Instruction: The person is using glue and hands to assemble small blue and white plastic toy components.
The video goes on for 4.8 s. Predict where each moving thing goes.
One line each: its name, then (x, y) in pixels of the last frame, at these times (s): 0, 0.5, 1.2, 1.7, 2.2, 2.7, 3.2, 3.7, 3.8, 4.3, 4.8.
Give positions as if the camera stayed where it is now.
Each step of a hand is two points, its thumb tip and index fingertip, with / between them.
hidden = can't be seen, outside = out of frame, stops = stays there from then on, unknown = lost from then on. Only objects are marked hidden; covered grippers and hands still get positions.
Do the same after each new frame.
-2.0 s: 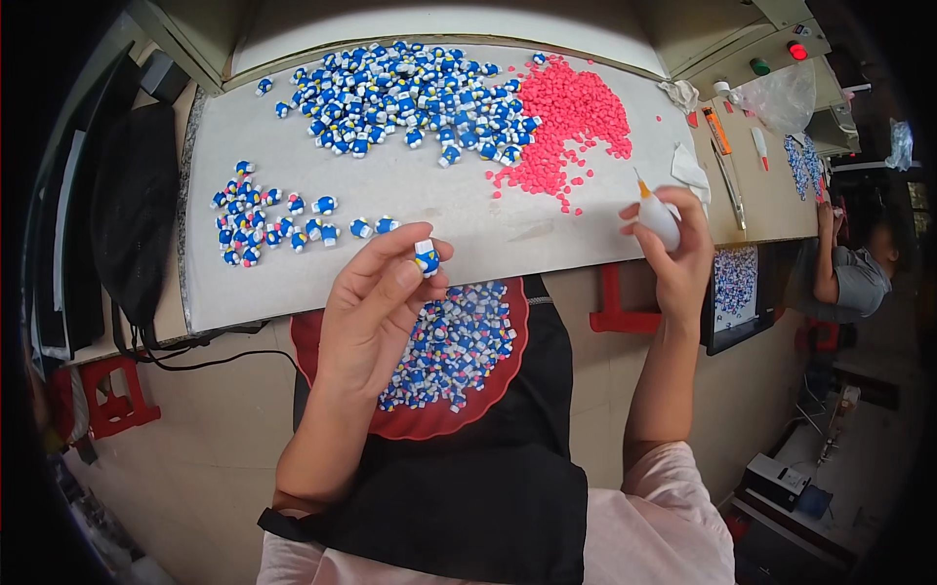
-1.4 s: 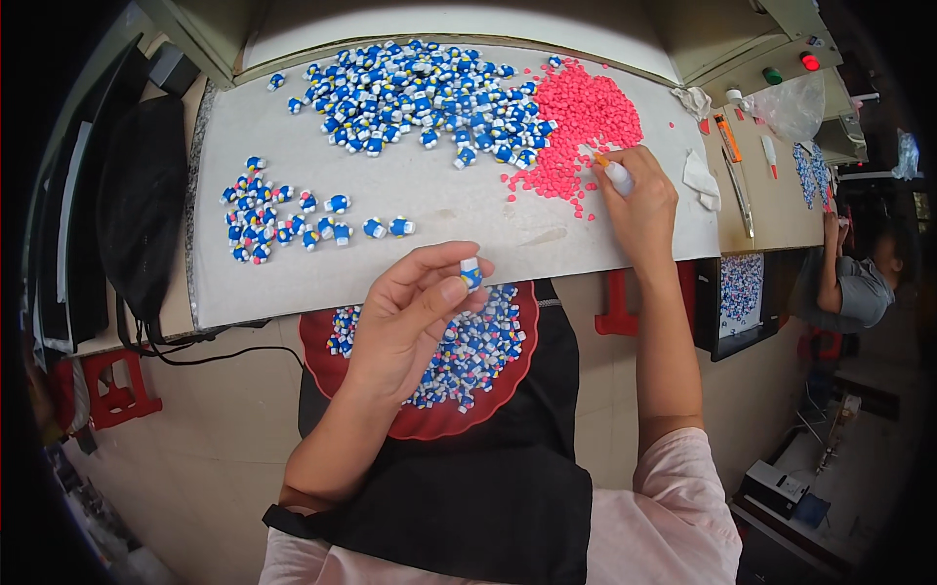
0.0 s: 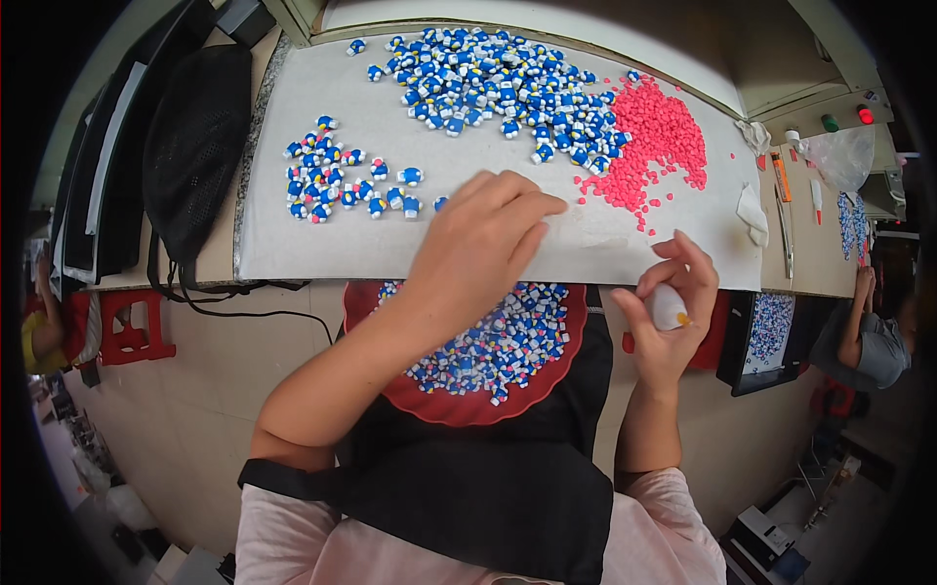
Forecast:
glue bottle with orange nozzle: (668, 307) (685, 295) (697, 363) (655, 385) (705, 361) (705, 187) (694, 176) (661, 304) (651, 308) (625, 294) (613, 333)
blue and white toy figure: hidden hidden (568, 278) (573, 293) (551, 269) (531, 250) (533, 250) (567, 284) (570, 288) (571, 285) (571, 273)
left hand: (538, 231)/(550, 214) (539, 160)/(553, 143) (554, 284)/(571, 253) (563, 305)/(575, 272) (532, 274)/(545, 243) (508, 258)/(519, 223) (515, 261)/(525, 227) (554, 294)/(568, 261) (558, 297)/(574, 265) (552, 289)/(575, 265) (572, 281)/(586, 262)
right hand: (604, 295)/(671, 235) (667, 306)/(691, 267) (683, 395)/(727, 351) (608, 402)/(680, 378) (672, 371)/(727, 347) (685, 182)/(689, 174) (683, 171)/(687, 163) (582, 311)/(600, 294) (574, 313)/(591, 297) (562, 316)/(595, 262) (575, 303)/(597, 271)

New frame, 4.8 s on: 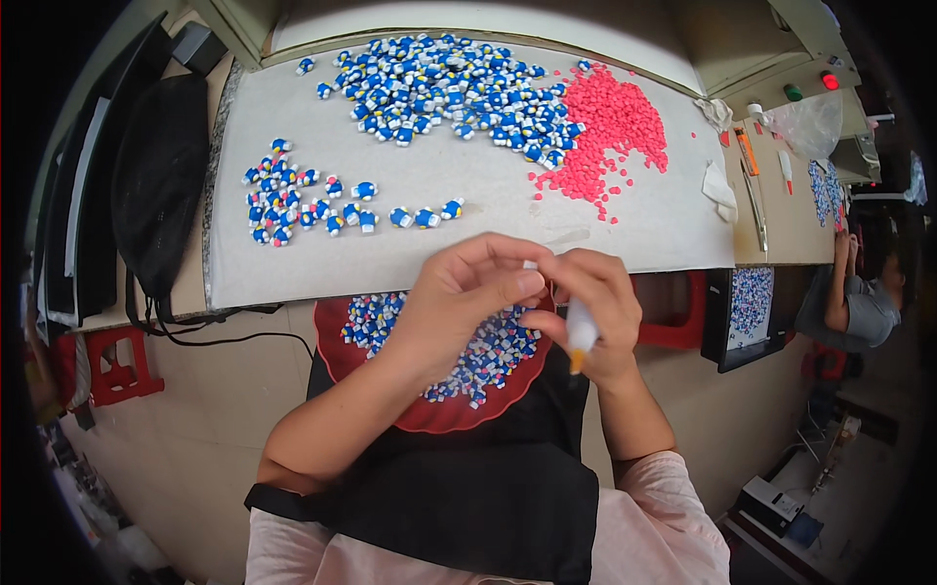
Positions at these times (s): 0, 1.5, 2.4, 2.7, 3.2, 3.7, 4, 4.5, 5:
glue bottle with orange nozzle: (581, 328) (679, 237) (644, 386) (624, 384) (617, 381) (666, 200) (636, 179) (614, 299) (594, 312)
blue and white toy figure: (530, 272) hidden (460, 227) stops
blue and white toy figure: hidden hidden (522, 287) (527, 290) (531, 291) (462, 251) (480, 266) (519, 289) (528, 292)
left hand: (532, 280)/(546, 259) (504, 175)/(512, 154) (502, 288)/(528, 259) (508, 291)/(532, 266) (512, 289)/(536, 262) (445, 260)/(465, 219) (463, 277)/(482, 236) (508, 305)/(521, 267) (509, 296)/(530, 268)
right hand: (540, 302)/(558, 267) (657, 241)/(678, 207) (601, 431)/(670, 373) (567, 417)/(648, 377) (563, 407)/(647, 375) (642, 194)/(650, 178) (622, 177)/(620, 163) (544, 313)/(555, 291) (523, 325)/(546, 265)

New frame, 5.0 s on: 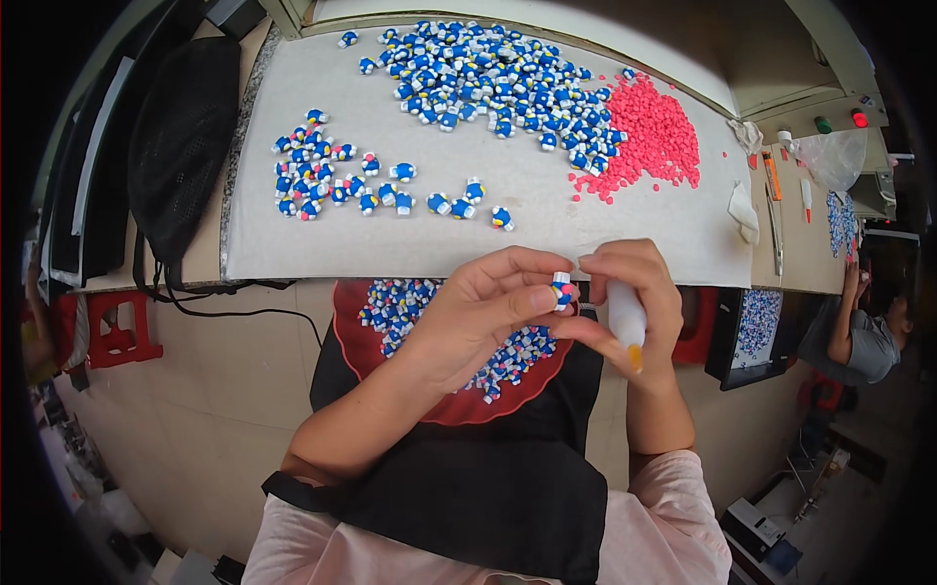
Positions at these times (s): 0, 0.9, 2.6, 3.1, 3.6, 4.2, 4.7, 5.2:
glue bottle with orange nozzle: (627, 316) (683, 299) (658, 380) (701, 346) (655, 184) (669, 275) (630, 287) (596, 332)
blue and white toy figure: (562, 290) hidden (494, 207) stops
blue and white toy figure: hidden hidden (569, 288) (542, 263) (522, 252) (553, 275) (563, 285) (567, 293)
tiny pink plastic piece: hidden hidden hidden hidden hidden (612, 271) (568, 291) hidden
left hand: (545, 292)/(566, 267) (507, 190)/(509, 170) (560, 296)/(575, 259) (524, 272)/(543, 234) (503, 260)/(519, 220) (539, 283)/(555, 249) (550, 293)/(566, 261) (557, 280)/(578, 262)
right hand: (554, 323)/(585, 265) (653, 297)/(695, 267) (609, 403)/(681, 372) (666, 357)/(719, 329) (644, 182)/(654, 171) (622, 265)/(624, 261) (575, 296)/(587, 267) (561, 301)/(577, 268)

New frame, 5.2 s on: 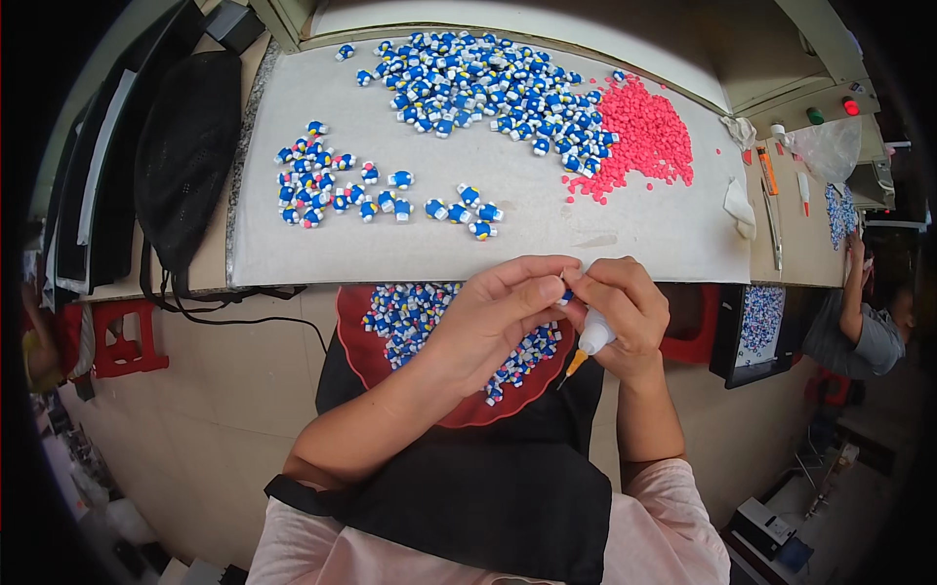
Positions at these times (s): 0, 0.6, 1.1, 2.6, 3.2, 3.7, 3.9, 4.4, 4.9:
glue bottle with orange nozzle: (596, 332) (678, 307) (699, 312) (682, 207) (658, 177) (671, 278) (651, 292) (632, 295) (599, 328)
blue and white toy figure: (565, 294) hidden hidden (502, 190) stops
blue and white toy figure: hidden hidden (569, 224) (517, 247) (525, 255) (564, 275) (569, 280) (567, 282) (567, 292)
tiny pink plastic piece: hidden hidden hidden hidden hidden (621, 267) (595, 287) (573, 287) hidden
left hand: (555, 282)/(577, 265) (546, 163)/(548, 143) (554, 228)/(571, 201) (491, 254)/(511, 215) (505, 265)/(524, 229) (551, 283)/(568, 252) (559, 288)/(574, 258) (556, 293)/(570, 261) (556, 275)/(575, 265)
right hand: (560, 303)/(575, 269) (633, 293)/(682, 251) (692, 330)/(701, 291) (660, 202)/(668, 180) (637, 175)/(648, 171) (626, 268)/(631, 257) (601, 285)/(606, 275) (577, 294)/(586, 273) (558, 298)/(579, 264)

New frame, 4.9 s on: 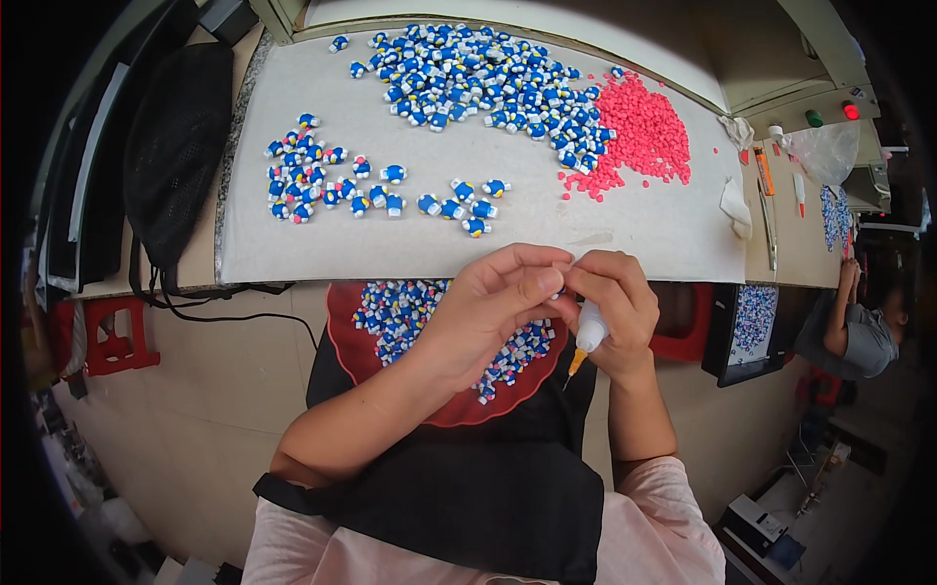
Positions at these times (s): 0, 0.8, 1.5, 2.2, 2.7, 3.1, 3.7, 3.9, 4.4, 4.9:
glue bottle with orange nozzle: (591, 326) (679, 306) (719, 336) (644, 370) (706, 286) (625, 200) (659, 294) (639, 299) (613, 324) (677, 306)
blue and white toy figure: (559, 290) (529, 241) (507, 208) (507, 208) (507, 208) (507, 208) (507, 208) (507, 208) (507, 208) hidden
blue and white toy figure: hidden hidden (550, 253) (558, 275) (504, 233) (505, 237) (558, 268) (566, 276) (568, 282) hidden
tiny pink plastic piece: hidden hidden hidden hidden hidden hidden (593, 291) (571, 290) (572, 276) hidden
left hand: (548, 272)/(568, 262) (561, 168)/(564, 155) (537, 252)/(558, 227) (544, 279)/(566, 245) (484, 239)/(509, 205) (482, 240)/(503, 206) (543, 272)/(561, 244) (554, 284)/(568, 255) (549, 269)/(573, 258) (548, 224)/(560, 208)
right hand: (550, 296)/(571, 261) (657, 304)/(692, 276) (723, 362)/(739, 318) (590, 390)/(666, 360) (679, 286)/(707, 265) (610, 199)/(612, 183) (587, 294)/(601, 280) (569, 294)/(582, 287) (552, 300)/(578, 268) (621, 292)/(665, 244)

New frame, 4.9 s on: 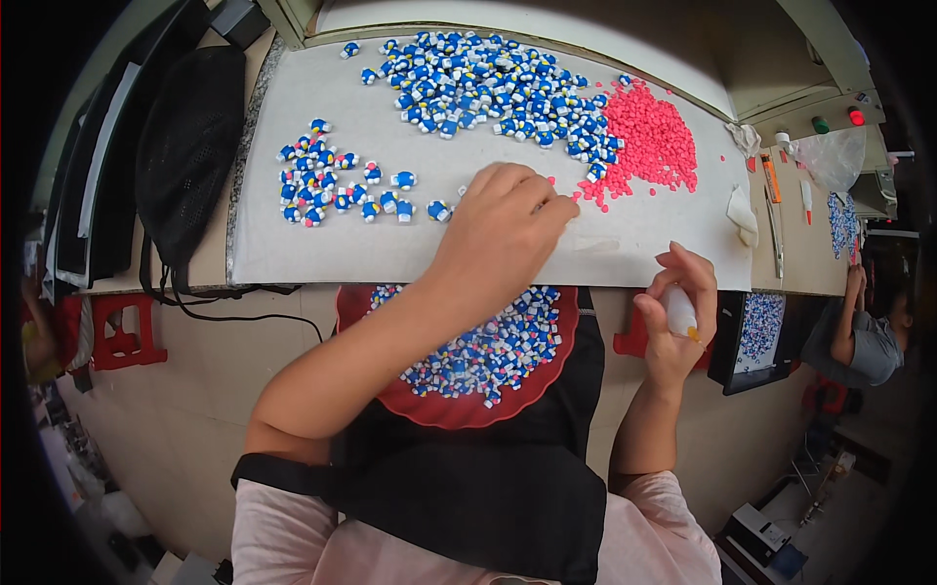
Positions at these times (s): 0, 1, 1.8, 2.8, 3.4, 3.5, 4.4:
glue bottle with orange nozzle: (679, 313) (477, 228) (548, 358) (648, 338) (723, 325) (716, 350) (660, 380)
blue and white toy figure: hidden hidden hidden (543, 183) (549, 238) (556, 243) (574, 263)
bunch of blue, white and pink toys: (328, 178) (422, 238) hidden hidden hidden hidden hidden
left hand: (553, 232)/(565, 216) (429, 219)/(425, 184) (578, 173)/(599, 149) (549, 201)/(555, 173) (540, 240)/(557, 217) (541, 241)/(562, 214) (558, 263)/(580, 237)
right hand: (624, 299)/(668, 252) (454, 235)/(445, 192) (527, 341)/(531, 329) (633, 350)/(648, 303) (712, 346)/(738, 307) (687, 383)/(733, 332) (612, 380)/(679, 364)

